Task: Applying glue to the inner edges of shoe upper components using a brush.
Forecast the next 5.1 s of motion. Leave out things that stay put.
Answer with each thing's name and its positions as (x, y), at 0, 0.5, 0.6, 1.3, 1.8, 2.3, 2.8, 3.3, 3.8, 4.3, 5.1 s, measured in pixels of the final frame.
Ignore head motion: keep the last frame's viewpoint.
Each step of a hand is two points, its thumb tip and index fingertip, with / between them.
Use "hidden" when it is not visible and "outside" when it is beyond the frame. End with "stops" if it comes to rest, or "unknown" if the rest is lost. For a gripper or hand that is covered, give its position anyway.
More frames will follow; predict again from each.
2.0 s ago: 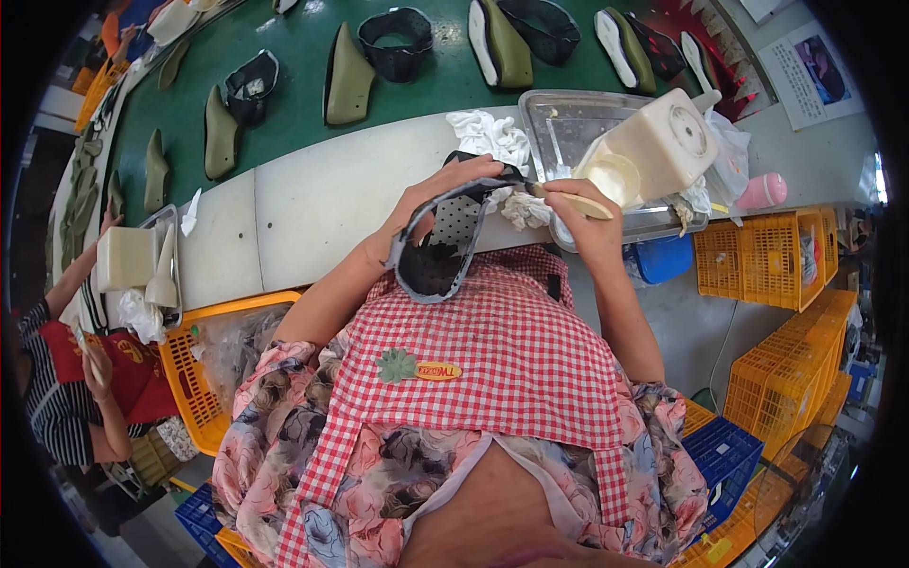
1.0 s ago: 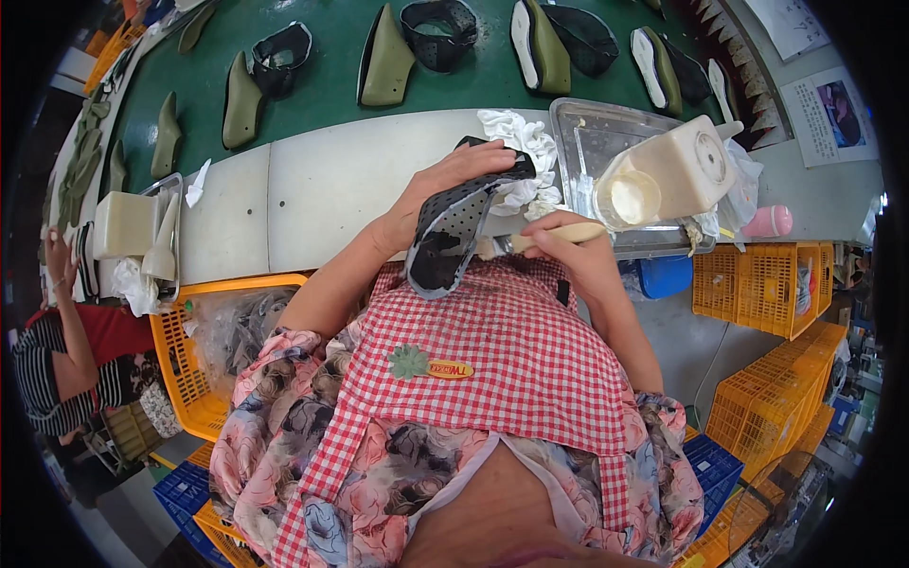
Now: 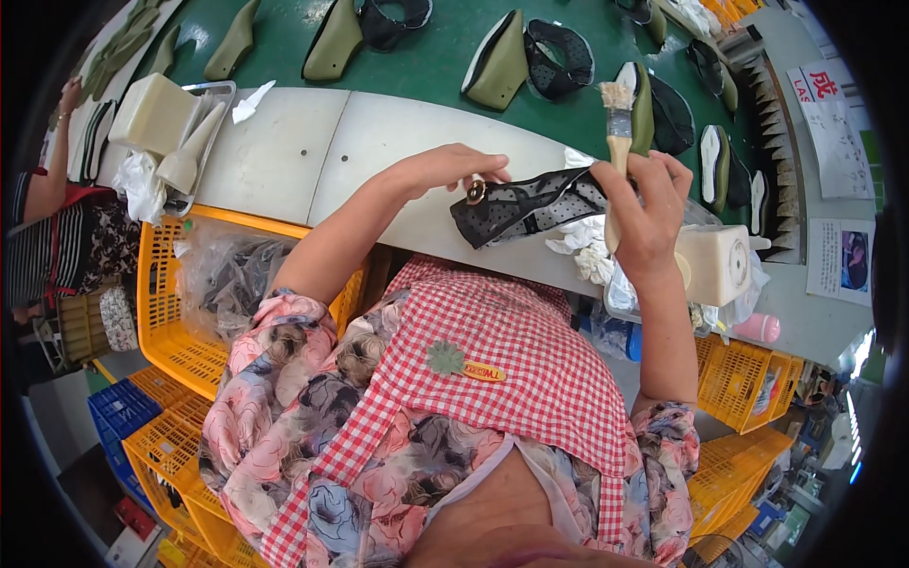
wooden-handled glue brush: (618, 159) (633, 123) (640, 125) (540, 208) (549, 211) (534, 200) (537, 199) (533, 203) (550, 205) (554, 206) (557, 207)
black dotted mesh shoe upper: (528, 207) (539, 199) (527, 182) outside (342, 4) stops
clear plastic bag: (230, 281) (230, 281) (230, 281) (230, 281) (230, 281) (230, 281) (230, 281) (230, 281) (290, 317) (286, 318) (273, 350)
left hand: (509, 164)/(505, 181) (464, 207)/(475, 205) (441, 175)/(457, 171) (243, 1)/outside (399, 29)/(476, 66) (673, 563)/(674, 506) outside/(658, 526) (591, 534)/(600, 499) (276, 283)/(286, 287) (306, 303)/(308, 311) (303, 301)/(284, 281)
right hand: (605, 191)/(600, 167) (629, 149)/(621, 123) (627, 145)/(622, 123) (527, 221)/(524, 208) (533, 226)/(534, 212) (521, 220)/(525, 207) (520, 222)/(523, 210) (515, 223)/(518, 211) (537, 213)/(534, 200) stops

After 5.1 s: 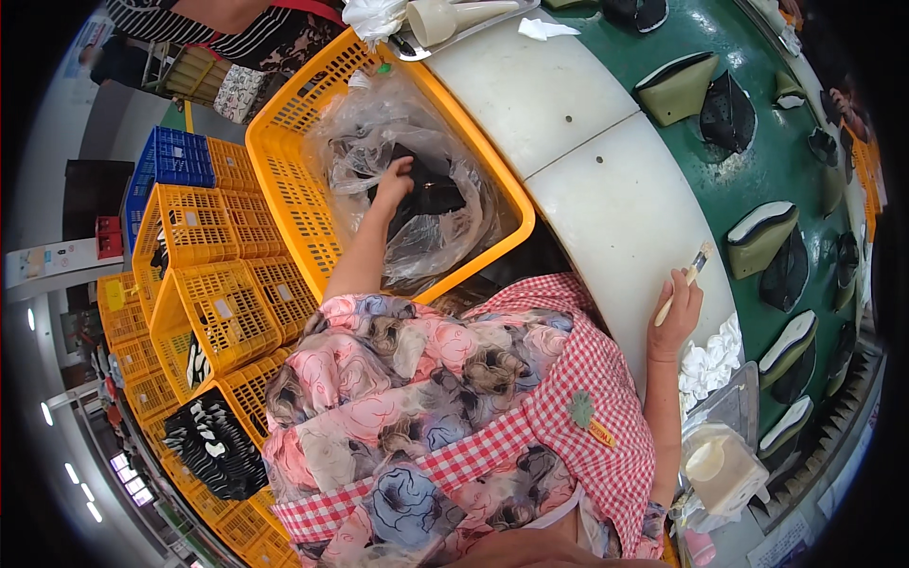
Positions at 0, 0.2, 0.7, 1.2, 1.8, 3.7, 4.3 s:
wooden-handled glue brush: (683, 284) (684, 283) (682, 287) (679, 284) (679, 280) (690, 283) (739, 367)
black dotted mesh shoe upper: hidden hidden hidden hidden hidden (404, 156) (673, 274)
stack of black mesh shoe uppers: (426, 192) (420, 184) (414, 192) (394, 184) (329, 148) (567, 109) (567, 109)
left hand: (412, 185)/(409, 157) (430, 215)/(428, 192) (461, 222)/(452, 200) (391, 213)/(383, 191) (290, 170)/(276, 160) (385, 98)/(398, 66) (737, 240)/(753, 226)
right hand: (670, 282)/(676, 269) (670, 283)/(676, 269) (668, 283)/(675, 269) (664, 283)/(672, 270) (667, 280)/(673, 267) (672, 282)/(682, 271) (736, 383)/(740, 342)

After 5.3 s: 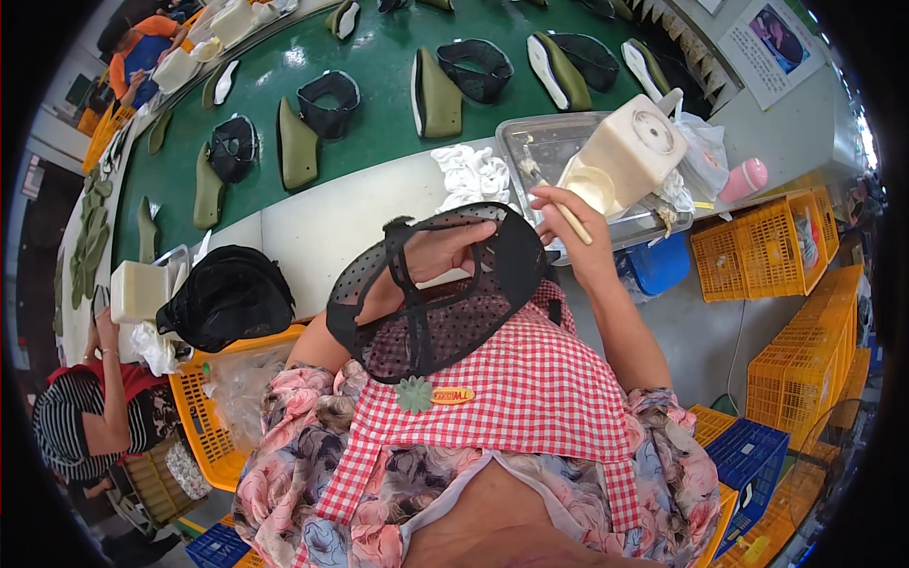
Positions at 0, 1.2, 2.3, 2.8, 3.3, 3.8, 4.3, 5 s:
wooden-handled glue brush: (562, 210) (577, 218) (602, 264) (592, 247) (581, 256) (593, 255) (588, 260) (614, 251)
black dotted mesh shoe upper: (438, 288) (463, 264) (458, 254) (448, 253) (449, 247) (450, 252) (459, 239) (470, 227)
left hand: (486, 223)/(503, 227) (515, 247)/(520, 248) (502, 199)/(519, 201) (487, 200)/(504, 204) (490, 186)/(509, 190) (495, 193)/(513, 195) (493, 171)/(516, 172) (489, 155)/(513, 148)
right hand: (546, 215)/(539, 191) (561, 218)/(561, 206) (588, 257)/(592, 248) (582, 242)/(583, 236) (568, 250)/(570, 242) (582, 248)/(582, 241) (573, 252)/(576, 243) (592, 242)/(596, 232)

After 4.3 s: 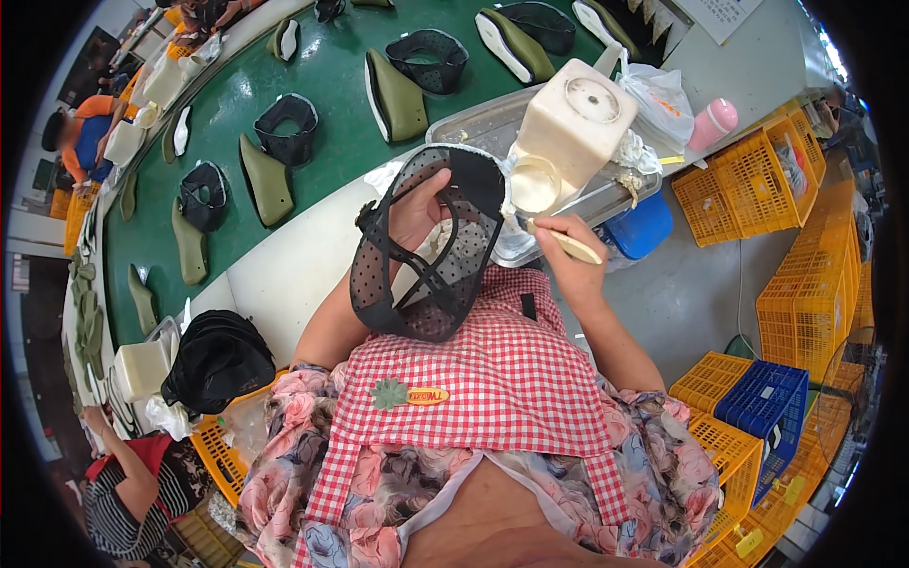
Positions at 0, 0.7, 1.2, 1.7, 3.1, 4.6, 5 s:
wooden-handled glue brush: (554, 237) (576, 225) (559, 257) (561, 234) (544, 211) (531, 249) (508, 254)
black dotted mesh shoe upper: (429, 243) (434, 231) (430, 231) (425, 244) (440, 210) (419, 203) (407, 200)
left hand: (446, 172)/(469, 166) (437, 159)/(459, 146) (441, 160)/(463, 153) (452, 179)/(475, 174) (422, 177)/(464, 185) (394, 165)/(450, 184) (383, 165)/(441, 178)
right hand: (538, 232)/(539, 224) (552, 221)/(554, 210) (539, 252)/(541, 242) (549, 231)/(549, 222) (530, 213)/(525, 197) (515, 249)/(513, 236) (497, 256)/(496, 243)

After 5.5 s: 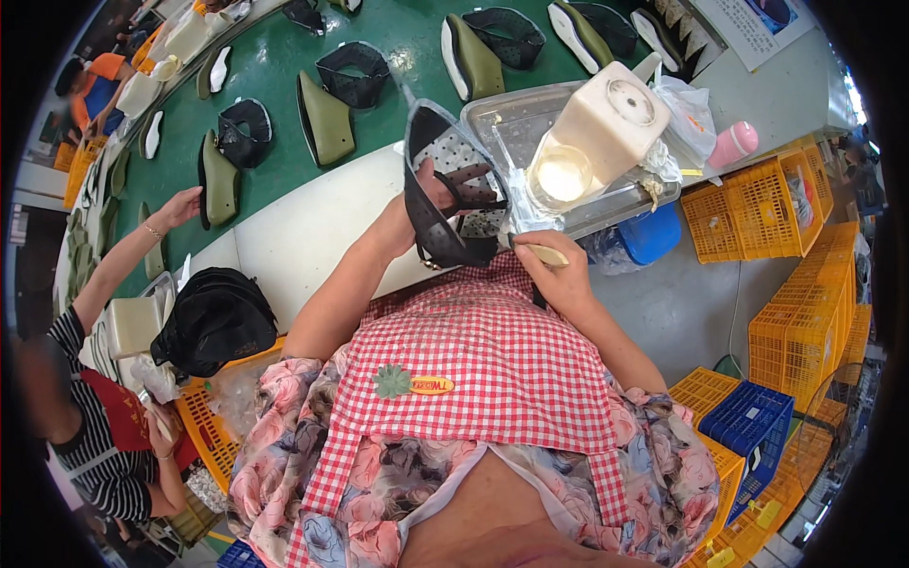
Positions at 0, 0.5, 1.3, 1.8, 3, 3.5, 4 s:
wooden-handled glue brush: (528, 250) (536, 249) (531, 258) (536, 271) (429, 203) (430, 127) (437, 176)
black dotted mesh shoe upper: (453, 185) (467, 211) (464, 238) (460, 225) (432, 214) (396, 190) (197, 168)
left hand: (427, 149)/(487, 171) (455, 202)/(499, 199) (444, 226)/(496, 182) (468, 221)/(484, 173) (382, 201)/(397, 175) (325, 209)/(333, 191) (163, 184)/(164, 176)
right hand: (520, 250)/(520, 240) (522, 250)/(517, 245) (518, 259)/(511, 254) (525, 273)/(514, 269) (439, 219)/(418, 212) (437, 152)/(408, 140) (436, 191)/(417, 180)

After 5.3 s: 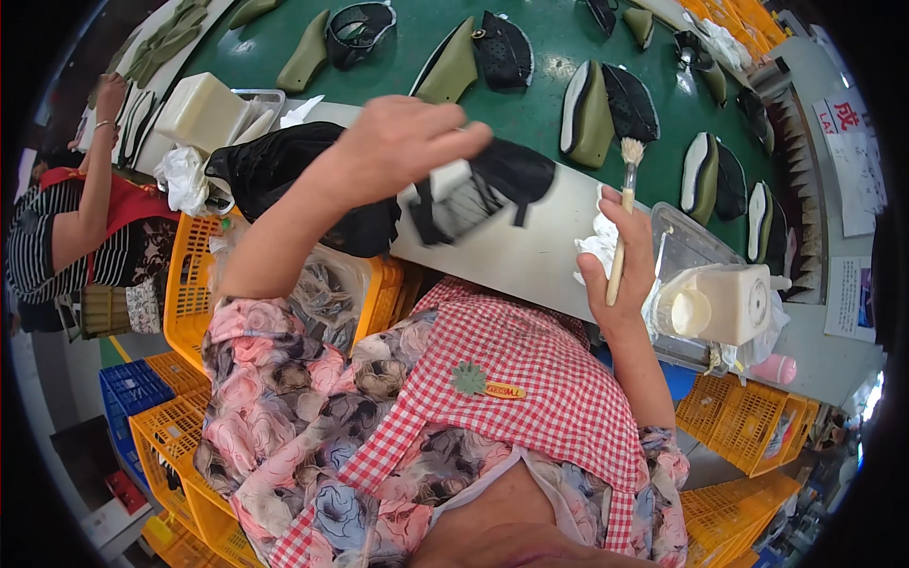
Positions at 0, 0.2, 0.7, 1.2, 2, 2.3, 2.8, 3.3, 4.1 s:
wooden-handled glue brush: (623, 220) (625, 223) (634, 235) (679, 255) (642, 323) (647, 330) (648, 311) (673, 332) (672, 337)
black dotted mesh shoe upper: (480, 190) (531, 240) (550, 248) (557, 270) (548, 285) (564, 282) (562, 291) (566, 285) (581, 280)
left hand: (450, 150)/(472, 136) (532, 186)/(551, 179) (536, 232)/(560, 187) (504, 173)/(536, 202) (590, 254)/(606, 272) (593, 252)/(601, 266) (589, 252)/(602, 281) (600, 292)/(605, 280) (598, 297)/(609, 301)
right hand: (567, 249)/(605, 205) (558, 253)/(607, 207) (613, 237)/(619, 227) (649, 258)/(662, 245) (618, 315)/(638, 307) (624, 324)/(645, 316) (620, 307)/(641, 301) (665, 322)/(676, 311) (665, 328)/(670, 321)

